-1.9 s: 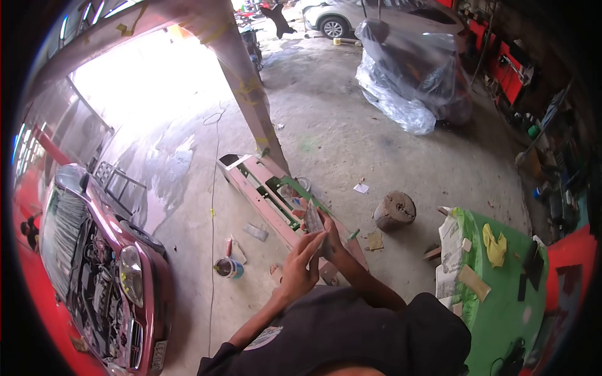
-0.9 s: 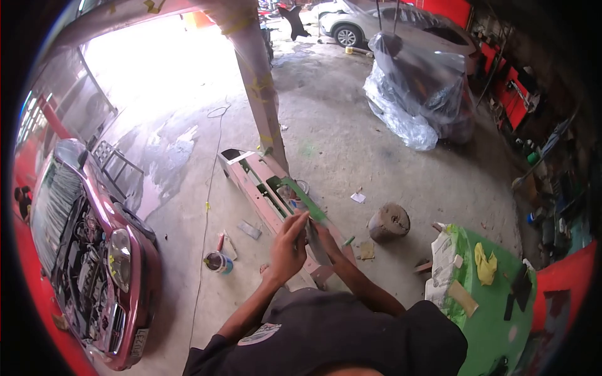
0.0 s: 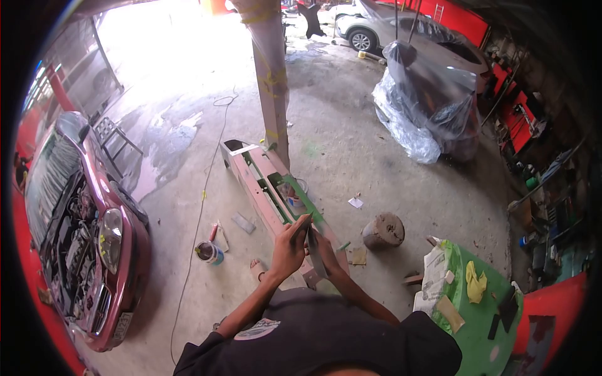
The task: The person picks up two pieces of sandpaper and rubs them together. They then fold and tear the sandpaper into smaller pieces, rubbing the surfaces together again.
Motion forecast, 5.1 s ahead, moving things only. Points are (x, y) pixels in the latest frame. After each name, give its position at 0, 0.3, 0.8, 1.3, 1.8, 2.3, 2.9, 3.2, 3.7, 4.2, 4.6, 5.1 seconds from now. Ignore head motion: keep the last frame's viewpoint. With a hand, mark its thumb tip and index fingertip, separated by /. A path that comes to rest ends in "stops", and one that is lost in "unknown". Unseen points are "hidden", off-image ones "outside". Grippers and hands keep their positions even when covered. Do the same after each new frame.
dark mottled sheet (sandpaper or metal scraper): (317, 257) (318, 253) (327, 255) (326, 254) (333, 248) (329, 240) (320, 247) (327, 253) (326, 254) (322, 262) (315, 260) (306, 264)
lighter gray sheet (sandpaper or metal scraper): (303, 237) (305, 233) (319, 247) (312, 242) (300, 229) (323, 256) (317, 229) (328, 240) (328, 244) (310, 245) (303, 247) (292, 249)
left hand: (302, 233)/(308, 216) (307, 231)/(313, 213) (316, 243)/(330, 226) (310, 244)/(326, 222) (302, 227)/(310, 210) (323, 252)/(336, 236) (317, 231)/(327, 214) (329, 239)/(335, 224) (329, 241)/(335, 224) (313, 242)/(319, 225) (306, 241)/(314, 223) (295, 244)/(302, 224)
right hand: (314, 228)/(301, 233) (319, 226)/(308, 225) (329, 219)/(320, 231) (324, 220)/(314, 230) (334, 210)/(307, 220) (342, 202)/(305, 208) (337, 212)/(302, 205) (344, 212)/(308, 205) (337, 216)/(313, 207) (326, 222)/(303, 210) (313, 225)/(296, 215) (303, 227)/(288, 214)

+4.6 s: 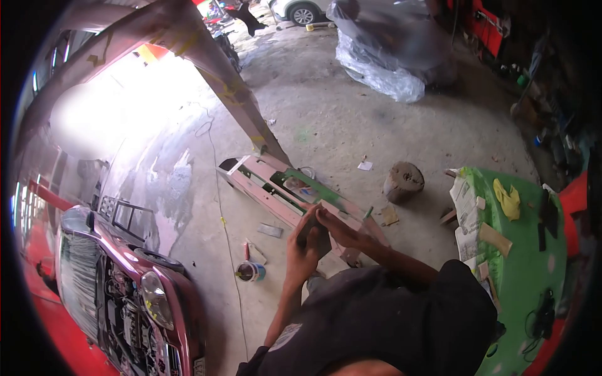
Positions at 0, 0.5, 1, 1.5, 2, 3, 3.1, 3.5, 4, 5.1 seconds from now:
dark mottled sheet (sandpaper or metal scraper): (335, 243) (327, 250) (318, 268) (282, 288) (257, 305) (254, 318) (247, 319) (224, 318) (236, 312) (220, 306)
lighter gray sheet (sandpaper or metal scraper): (315, 236) (305, 242) (294, 260) (244, 279) (218, 301) (221, 292) (221, 277) (241, 269) (233, 296) (210, 299)
left hand: (315, 229)/(316, 208) (306, 236)/(305, 215) (291, 249)/(293, 231) (237, 268)/(243, 255) (200, 298)/(208, 290) (248, 311)/(248, 301) (243, 316)/(244, 305) (220, 316)/(219, 308) (223, 307)/(227, 297) (226, 312)/(208, 295)
right hand: (318, 210)/(300, 207) (308, 216)/(292, 209) (295, 236)/(288, 232) (258, 253)/(253, 258) (233, 278)/(231, 289) (225, 280)/(228, 283) (228, 271)/(230, 276) (240, 264)/(238, 267) (225, 286)/(219, 274) (210, 290)/(194, 276)

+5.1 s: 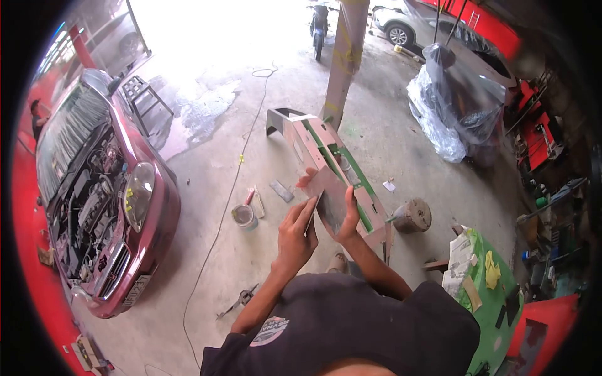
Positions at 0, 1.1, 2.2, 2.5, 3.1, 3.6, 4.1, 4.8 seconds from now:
dark mottled sheet (sandpaper or metal scraper): (312, 214) (306, 212) (278, 215) (279, 237) (283, 235) (287, 229) (277, 226) (279, 229)
lighter gray sheet (sandpaper or metal scraper): (330, 197) (319, 203) (301, 214) (304, 216) (305, 217) (305, 216) (300, 219) (292, 217)
left hand: (308, 224)/(314, 196) (302, 212)/(302, 191) (287, 216)/(280, 206) (280, 227)/(279, 215) (274, 223)/(275, 215) (272, 231)/(273, 225) (276, 236)/(278, 232) (280, 248)/(277, 241)
right hand: (357, 185)/(313, 169) (338, 190)/(296, 175) (298, 198)/(286, 188) (298, 200)/(301, 205) (287, 182)/(282, 159) (249, 262)/(240, 234) (247, 325)/(216, 304) (210, 335)/(154, 298)

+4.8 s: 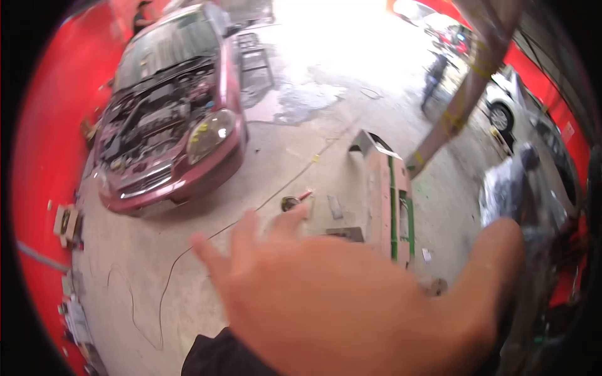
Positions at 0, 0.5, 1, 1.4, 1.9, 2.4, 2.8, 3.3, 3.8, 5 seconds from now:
dark mottled sheet (sandpaper or metal scraper): (331, 238) (339, 257) (335, 247) (353, 255) (389, 248) (388, 241) (391, 258) (386, 226) hidden hidden
lighter gray sheet (sandpaper or metal scraper): (348, 234) (364, 247) (367, 242) (389, 256) (408, 227) (410, 227) (416, 223) (418, 228) (407, 230) (333, 228)
left hand: (322, 254)/(323, 247) (340, 242)/(342, 246) (331, 235)/(338, 229) (356, 239)/(361, 237) (386, 254)/(401, 234) (384, 243)/(399, 227) (390, 250)/(406, 235) (381, 235)/(396, 216) (377, 237)/(390, 216) (328, 236)/(324, 213)
right hand: (273, 298)/(236, 235) (285, 268)/(257, 214) (373, 218)/(387, 172) (389, 241)/(365, 218) (420, 217)/(413, 195) (429, 224)/(412, 191) (445, 219)/(416, 187) (446, 225)/(422, 190) (436, 225)/(409, 194) (346, 215)/(328, 189)

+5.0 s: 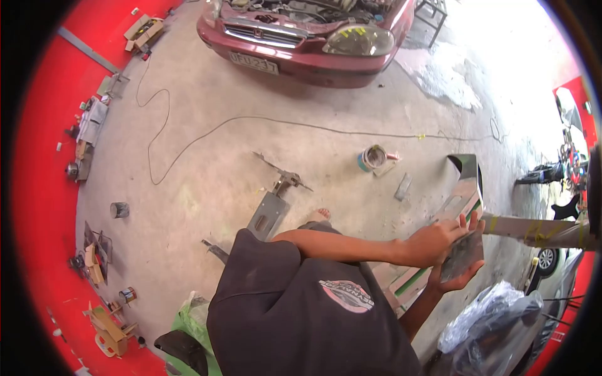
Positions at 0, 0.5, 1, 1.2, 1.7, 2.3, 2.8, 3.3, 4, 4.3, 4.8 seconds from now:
dark mottled sheet (sandpaper or metal scraper): hidden hidden (461, 270) (457, 250) (453, 272) (461, 275) (457, 265) (467, 254) (449, 237) (435, 227) (448, 251)
lighter gray sheet (sandpaper or metal scraper): (463, 255) (462, 253) (486, 258) (479, 269) (468, 267) (464, 271) (454, 272) (459, 269) (473, 279) (470, 274) (459, 268)
left hand: (450, 254)/(466, 236) (446, 250)/(462, 232) (458, 269)/(477, 263) (454, 250)/(468, 245) (453, 269)/(464, 265) (462, 272)/(473, 268) (457, 263)/(469, 259) (467, 253)/(479, 248) (463, 220)/(459, 216) (448, 207)/(444, 220) (465, 223)/(456, 231)
right hand: (486, 262)/(482, 221) (485, 255)/(479, 211) (500, 266)/(499, 220) (493, 273)/(493, 231) (481, 267)/(483, 234) (476, 269)/(479, 237) (468, 266)/(466, 237) (470, 269)/(473, 236) (491, 287)/(490, 252) (489, 279)/(487, 247) (475, 271)/(478, 247)

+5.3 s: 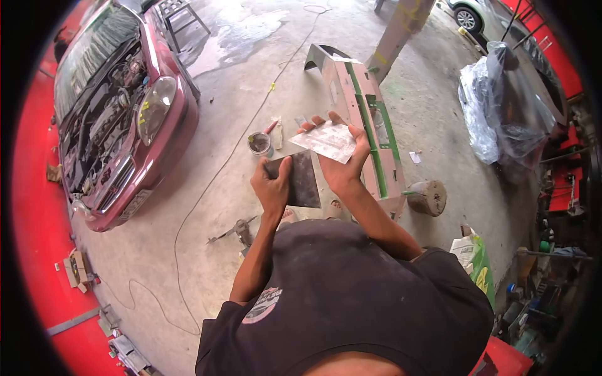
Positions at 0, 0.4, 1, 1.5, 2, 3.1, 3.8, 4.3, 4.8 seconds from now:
dark mottled sheet (sandpaper or metal scraper): (294, 180) (280, 180) (278, 183) (294, 188) (291, 181) (337, 197) (340, 197) (341, 195) (337, 188)
lighter gray sheet (sandpaper or metal scraper): (326, 141) (341, 134) (325, 149) (319, 144) (322, 144) (328, 132) (327, 133) (329, 130) (324, 135)
left hand: (285, 158)/(280, 164) (274, 168)/(271, 164) (277, 167)/(279, 155) (292, 169)/(294, 156) (289, 162)/(293, 148) (328, 209)/(349, 171) (327, 203)/(350, 169) (328, 205)/(351, 166) (328, 192)/(349, 157)
right hand: (351, 125)/(329, 113) (366, 117)/(337, 90) (342, 132)/(304, 97) (350, 114)/(291, 97) (351, 111)/(289, 99) (350, 98)/(300, 95) (352, 95)/(295, 95) (344, 98)/(301, 91) (341, 105)/(298, 93)

